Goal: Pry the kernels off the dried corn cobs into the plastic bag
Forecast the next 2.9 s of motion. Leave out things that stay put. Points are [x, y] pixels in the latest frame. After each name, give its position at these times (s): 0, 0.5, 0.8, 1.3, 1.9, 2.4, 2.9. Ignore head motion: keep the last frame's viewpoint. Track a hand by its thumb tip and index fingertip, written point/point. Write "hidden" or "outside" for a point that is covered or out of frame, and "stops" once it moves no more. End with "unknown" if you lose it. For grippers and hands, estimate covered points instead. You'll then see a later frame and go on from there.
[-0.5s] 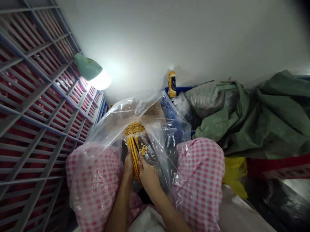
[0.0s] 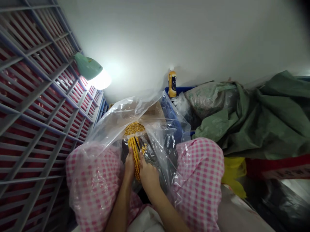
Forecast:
orange-handled screwdriver: [142, 159] [150, 161] [144, 160] [149, 176] [155, 196] [153, 193] [151, 193]
right hand: [143, 163]/[143, 153] [150, 162]/[150, 154] [145, 165]/[143, 155] unknown

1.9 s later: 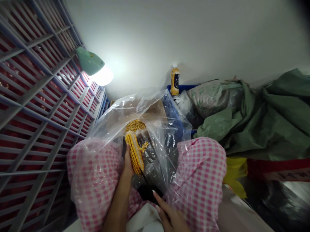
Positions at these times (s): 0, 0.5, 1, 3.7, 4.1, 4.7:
orange-handled screwdriver: [154, 193] [153, 190] [151, 190] [162, 185] [158, 184] [157, 179]
right hand: [156, 207]/[153, 192] [155, 203]/[152, 189] [153, 198]/[150, 187] [171, 201]/[161, 186] [164, 195]/[157, 184] [162, 186]/[154, 179]

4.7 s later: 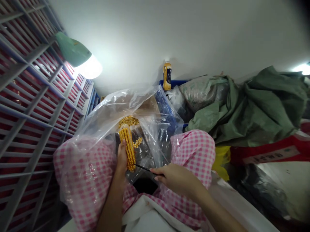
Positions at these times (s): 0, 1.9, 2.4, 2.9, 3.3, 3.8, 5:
orange-handled screwdriver: [152, 171] [147, 175] [148, 177] [149, 178] [145, 178] [144, 178] [140, 174]
right hand: [157, 177]/[149, 172] [150, 186]/[146, 174] [153, 187]/[147, 175] [153, 185]/[148, 175] [149, 187]/[144, 175] [145, 186]/[141, 176] [142, 181]/[140, 172]

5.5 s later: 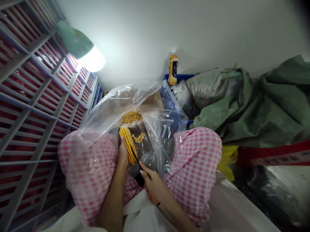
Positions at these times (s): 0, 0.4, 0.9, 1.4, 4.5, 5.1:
dried yellow corn cob: [129, 144] [129, 144] [130, 144] [130, 145] [135, 146] [137, 146]
orange-handled screwdriver: [142, 169] [141, 168] [139, 165] [139, 162] [150, 150] [146, 146]
left hand: [122, 139]/[134, 141] [123, 138]/[135, 141] [123, 139]/[134, 141] [123, 139]/[135, 141] [129, 138]/[138, 140] [132, 138]/[141, 141]
right hand: [142, 173]/[140, 164] [141, 171]/[140, 163] [139, 169]/[138, 161] [139, 166]/[137, 158] [148, 144]/[147, 139] [146, 148]/[144, 141]

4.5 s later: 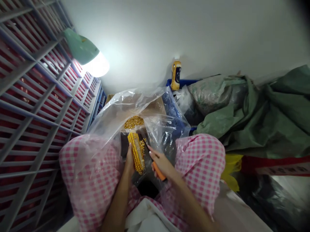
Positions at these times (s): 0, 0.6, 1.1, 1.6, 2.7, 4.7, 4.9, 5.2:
orange-handled screwdriver: [153, 158] [148, 153] [152, 167] [154, 175] [159, 175] [159, 202] [160, 203] [160, 204]
left hand: [131, 144]/[140, 147] [135, 144]/[143, 147] [128, 143]/[140, 145] [128, 145]/[140, 144] [142, 148]/[144, 146] [129, 145]/[142, 146] stops
right hand: [151, 152]/[150, 146] [148, 155]/[146, 148] [152, 168]/[150, 160] [155, 181]/[152, 170] [160, 173]/[158, 169] [161, 215]/[156, 199] [162, 216]/[158, 201] [162, 217]/[158, 202]

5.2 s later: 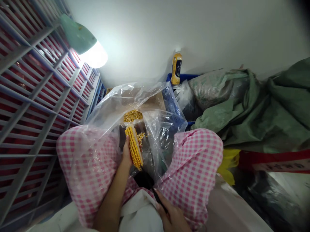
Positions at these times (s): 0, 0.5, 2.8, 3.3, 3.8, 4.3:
orange-handled screwdriver: [155, 192] [156, 194] [152, 183] stops
left hand: [128, 137]/[139, 140] [129, 138]/[141, 142] [126, 139]/[138, 141] [121, 140]/[133, 138] [126, 137]/[137, 140] [126, 138]/[137, 141]
right hand: [156, 203]/[153, 190] [157, 204]/[153, 192] [152, 193]/[150, 182] stops

